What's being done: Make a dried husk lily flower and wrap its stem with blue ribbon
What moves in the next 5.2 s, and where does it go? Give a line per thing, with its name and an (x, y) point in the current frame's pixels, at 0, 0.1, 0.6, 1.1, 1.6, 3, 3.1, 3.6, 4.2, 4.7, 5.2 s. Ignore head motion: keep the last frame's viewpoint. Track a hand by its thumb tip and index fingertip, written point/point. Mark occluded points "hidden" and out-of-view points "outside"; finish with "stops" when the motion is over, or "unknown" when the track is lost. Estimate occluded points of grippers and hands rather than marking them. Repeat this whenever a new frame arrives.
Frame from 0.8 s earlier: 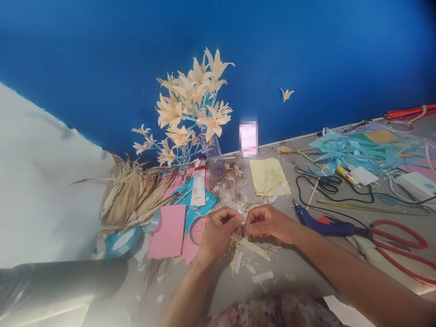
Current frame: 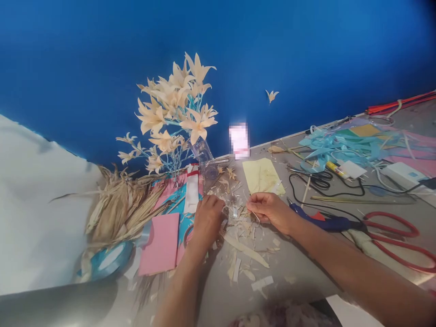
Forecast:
thin dried husk strip: (251, 212) (251, 214) (246, 208) (242, 213) (248, 205) (241, 221) (241, 221) (243, 220) (244, 224) (241, 218) (239, 216)
left hand: (219, 210)/(225, 211) (221, 213)/(224, 215) (226, 213)/(232, 215) (235, 216)/(240, 216) (234, 210)/(234, 204) (242, 215)/(245, 220) (240, 215)/(244, 217) (246, 221)/(248, 221) (247, 222)/(240, 227) (241, 216)/(237, 219) (234, 215)/(237, 226)
right hand: (246, 207)/(250, 211) (246, 208)/(250, 212) (245, 205)/(247, 209) (242, 214)/(246, 214) (249, 202)/(251, 207) (239, 229)/(243, 234) (239, 228)/(242, 233) (240, 226)/(245, 235) (243, 231)/(248, 231) (244, 219)/(247, 226) (246, 213)/(245, 218)

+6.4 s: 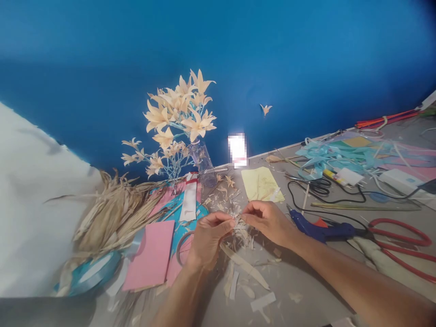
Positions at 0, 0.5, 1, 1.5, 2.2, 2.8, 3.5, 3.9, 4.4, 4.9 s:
left hand: (237, 222)/(233, 223) (238, 221)/(237, 225) (237, 226)/(247, 225) (235, 227)/(247, 224) (232, 220)/(238, 224) (235, 220)/(240, 221) (235, 221)/(238, 228) (238, 219)/(237, 224) (235, 225)/(242, 228) (235, 223)/(238, 228)
right hand: (242, 217)/(244, 220) (241, 219)/(242, 225) (244, 223)/(244, 227) (244, 222)/(244, 226) (240, 217)/(245, 227) (242, 227)/(244, 234) (241, 224)/(245, 233) stops

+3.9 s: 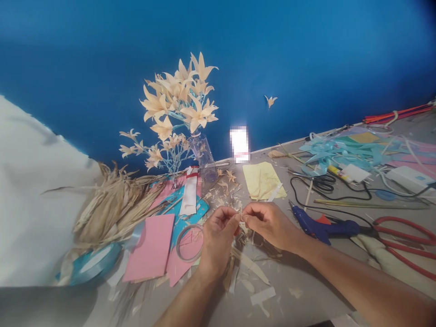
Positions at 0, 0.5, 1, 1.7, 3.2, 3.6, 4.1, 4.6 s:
left hand: (239, 214)/(238, 219) (236, 220)/(243, 223) (236, 218)/(239, 223) (235, 223)/(241, 233) (237, 214)/(236, 216) (235, 211)/(234, 215) stops
right hand: (246, 219)/(247, 227) (247, 218)/(246, 226) (244, 217)/(246, 226) (247, 222)/(248, 231) (242, 215)/(247, 226) (239, 210)/(246, 222) (246, 198)/(243, 220) (247, 224)/(248, 225)

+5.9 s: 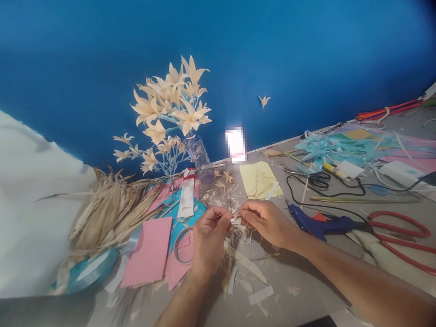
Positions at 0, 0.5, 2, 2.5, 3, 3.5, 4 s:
left hand: (230, 213)/(230, 218) (235, 216)/(235, 223) (240, 219)/(240, 220) (237, 218)/(236, 221) (239, 217)/(237, 224) (241, 220)/(238, 223) (233, 216)/(235, 218)
right hand: (240, 212)/(242, 223) (234, 219)/(242, 227) (233, 218)/(243, 220) (235, 222)/(243, 230) (242, 220)/(240, 222) stops

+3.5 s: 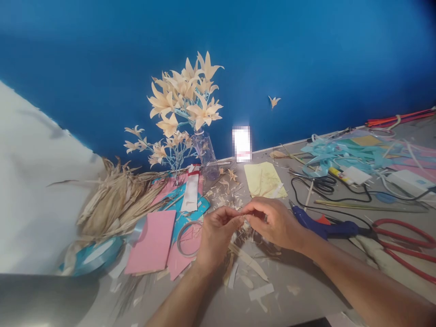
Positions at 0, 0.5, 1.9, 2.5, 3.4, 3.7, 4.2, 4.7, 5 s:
left hand: (245, 217)/(242, 220) (238, 212)/(239, 215) (239, 209)/(240, 207) (239, 209)/(236, 214) (242, 212)/(238, 218) (243, 213)/(237, 219) (242, 211)/(235, 221) (238, 206)/(241, 218) (236, 206)/(239, 214)
right hand: (249, 217)/(244, 220) (249, 217)/(254, 225) (246, 218)/(248, 224) (242, 217)/(244, 225) (243, 220)/(244, 223) (246, 221)/(249, 230) (243, 223)/(243, 229) (238, 211)/(244, 225) (239, 209)/(242, 222)

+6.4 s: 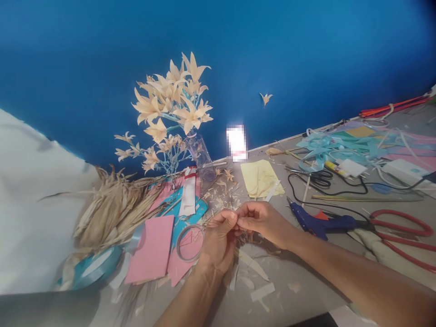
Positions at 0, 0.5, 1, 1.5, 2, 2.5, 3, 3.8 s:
left hand: (238, 214)/(237, 219) (237, 217)/(245, 216) (240, 209)/(239, 218) (236, 208)/(237, 213) (241, 212)/(238, 209) (238, 213)/(238, 215) (236, 212)/(236, 216) (244, 215)/(243, 219)
right hand: (237, 223)/(240, 222) (245, 216)/(246, 220) (238, 210)/(239, 212) (243, 208)/(243, 214) (244, 210)/(242, 216) (244, 213)/(240, 216) (238, 216)/(242, 222) (241, 205)/(246, 209)

